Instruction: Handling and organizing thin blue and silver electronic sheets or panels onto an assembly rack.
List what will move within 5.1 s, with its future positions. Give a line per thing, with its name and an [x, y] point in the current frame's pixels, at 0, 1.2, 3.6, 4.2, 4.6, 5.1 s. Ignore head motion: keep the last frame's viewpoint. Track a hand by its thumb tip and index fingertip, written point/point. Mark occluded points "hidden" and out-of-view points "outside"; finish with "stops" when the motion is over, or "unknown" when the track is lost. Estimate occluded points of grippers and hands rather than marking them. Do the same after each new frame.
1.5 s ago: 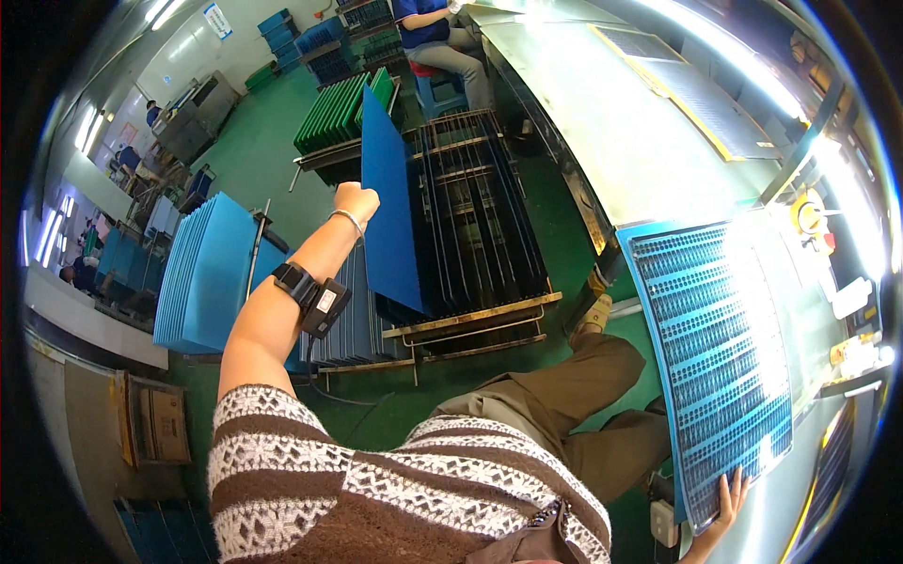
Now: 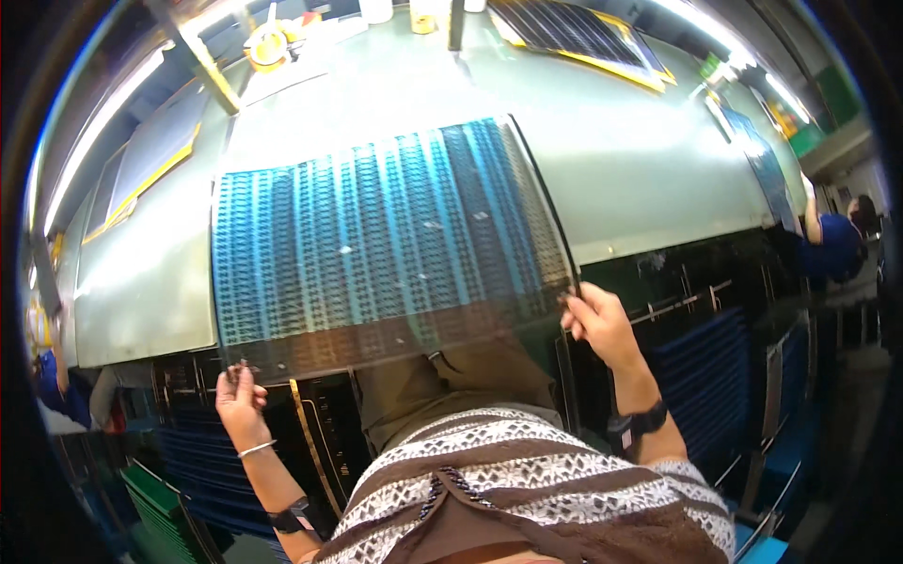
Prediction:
black patterned transparent film: [384, 247] [389, 225] [390, 229] [389, 227] [379, 234] [374, 229]
blue backing sheet: [370, 228] [370, 228] [390, 229] [392, 238] [389, 244] [385, 229]
left hand: [241, 368]/[242, 366] [226, 341]/[223, 335] [252, 342]/[247, 318] [257, 192]/[243, 177] [258, 189]/[241, 175] [259, 202]/[235, 193]
right hand: [572, 298]/[568, 308] [552, 281]/[561, 288] [555, 288]/[548, 206] [499, 137]/[505, 113] [507, 134]/[513, 109] [565, 307]/[575, 270]

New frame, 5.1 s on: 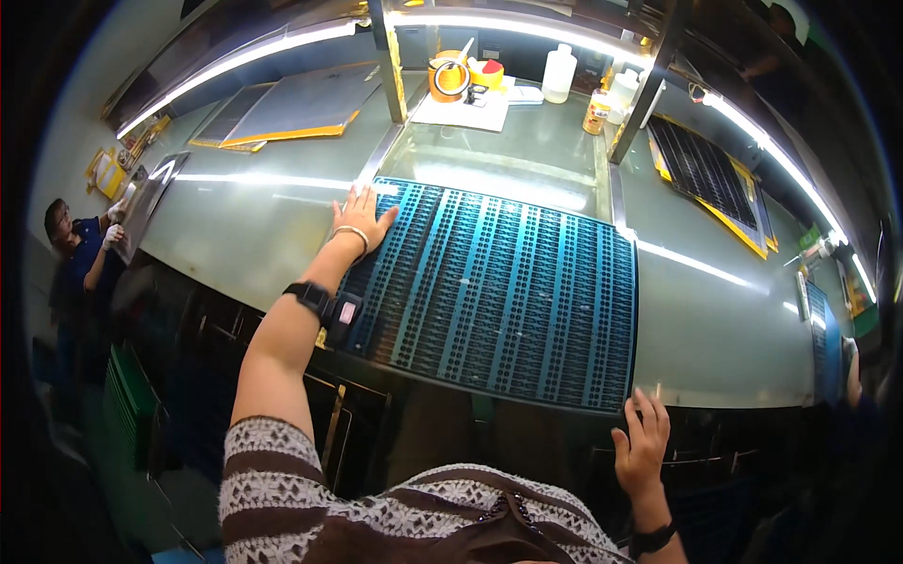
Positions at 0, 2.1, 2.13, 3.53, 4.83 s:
plain blue sheet: hidden hidden hidden [216, 466] [171, 480]
black patterned transparent film: hidden [775, 111] [743, 95] [674, 340] [675, 318]
blue backing sheet: hidden [767, 110] [736, 95] [675, 339] [674, 319]
left hand: [393, 213]/[371, 191] [190, 434]/[196, 429] [189, 446]/[194, 442] [208, 458]/[209, 461] [129, 469]/[132, 472]
right hand: [618, 427]/[639, 399] [772, 103]/[741, 119] [754, 119]/[722, 142] [621, 381]/[629, 365] [683, 400]/[682, 392]

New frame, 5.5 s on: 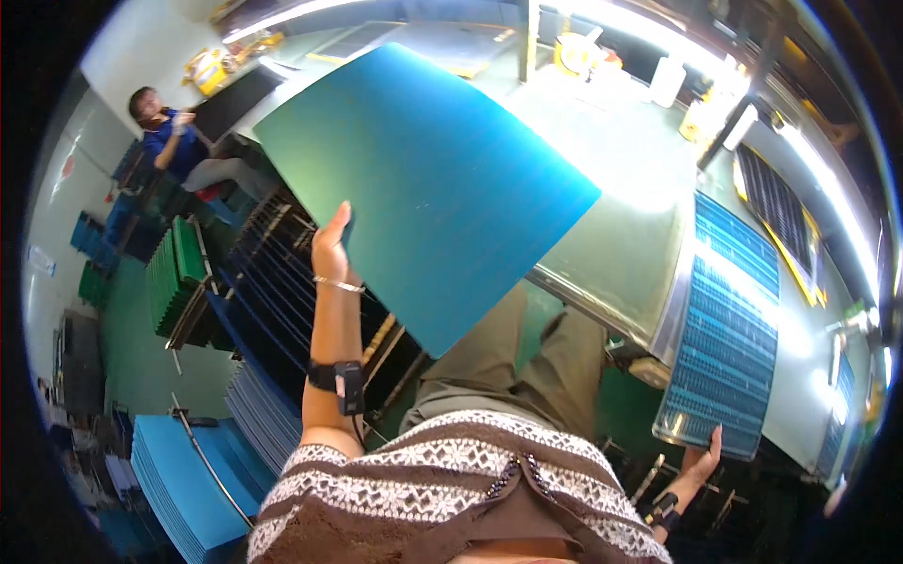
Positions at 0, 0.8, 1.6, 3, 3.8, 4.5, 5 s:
plain blue sheet: [427, 190] [538, 245] [548, 228] [553, 241] stops
black patterned transparent film: [727, 324] [736, 330] [716, 339] [741, 341] [791, 321] [700, 309] [562, 240]
blue backing sheet: [727, 324] [736, 329] [721, 338] [741, 337] stops
left hand: [343, 205]/[358, 205] [545, 301]/[545, 325] [531, 281]/[533, 295] [680, 365]/[687, 350] [680, 405]/[715, 367] [632, 214]/[628, 215] [395, 208]/[393, 205]
right hand: [720, 429]/[714, 416] [734, 431]/[727, 419] [722, 439]/[722, 427] [666, 428]/[689, 420] [821, 390]/[821, 385] [729, 464]/[735, 451] [660, 353]/[659, 359]

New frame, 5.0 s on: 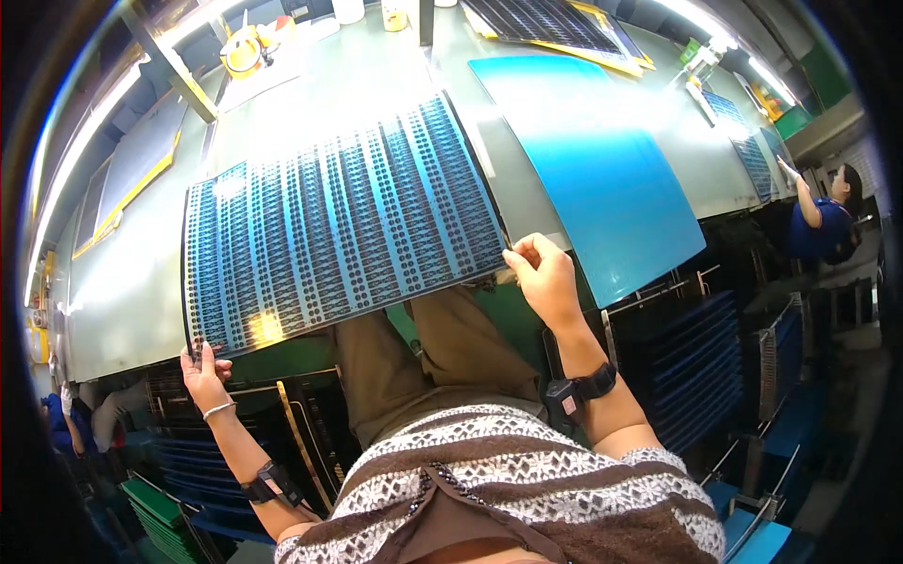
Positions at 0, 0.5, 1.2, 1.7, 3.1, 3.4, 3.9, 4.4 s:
plain blue sheet: [346, 226] [346, 226] [346, 226] [346, 226] [346, 226] [346, 232] [339, 260] [323, 186]
black patterned transparent film: [339, 233] [339, 229] [316, 236] [327, 240] [339, 229] [337, 227] [325, 265] hidden
left hand: [202, 342]/[200, 340] [205, 341]/[202, 337] [219, 351]/[212, 344] [216, 344]/[192, 324] [219, 206]/[200, 194] [213, 215]/[190, 207] [220, 408]/[220, 383] [112, 186]/[116, 198]
right hand: [511, 253]/[515, 258] [515, 255]/[524, 261] [527, 249]/[536, 257] [523, 252]/[515, 219] [450, 147]/[458, 115] [506, 302]/[514, 247] [522, 262]/[498, 243] [467, 3]/[471, 2]

